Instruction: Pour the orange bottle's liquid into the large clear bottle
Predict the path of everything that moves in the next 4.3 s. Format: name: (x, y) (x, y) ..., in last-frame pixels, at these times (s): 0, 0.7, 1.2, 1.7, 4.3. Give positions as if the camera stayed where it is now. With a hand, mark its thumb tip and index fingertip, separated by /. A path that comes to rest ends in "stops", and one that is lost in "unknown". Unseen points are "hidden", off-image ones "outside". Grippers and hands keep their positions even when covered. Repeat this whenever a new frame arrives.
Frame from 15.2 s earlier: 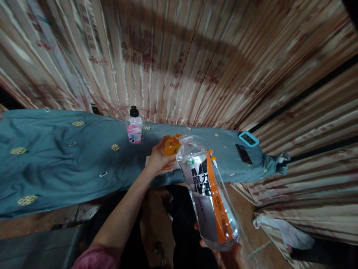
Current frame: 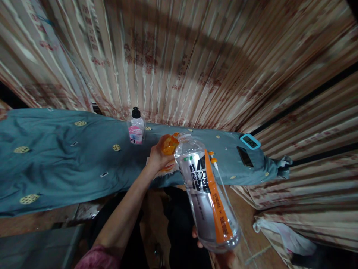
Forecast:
right hand: (234, 253)/(207, 219) (232, 252)/(208, 216) (228, 246)/(204, 214) (233, 247)/(204, 215) unknown

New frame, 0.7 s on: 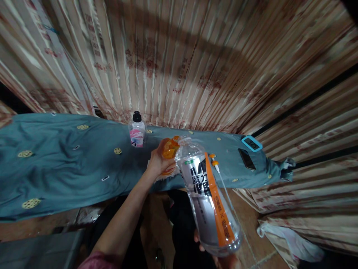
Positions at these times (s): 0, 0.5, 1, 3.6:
right hand: (235, 260)/(210, 221) (231, 253)/(206, 219) (236, 254)/(206, 220) unknown

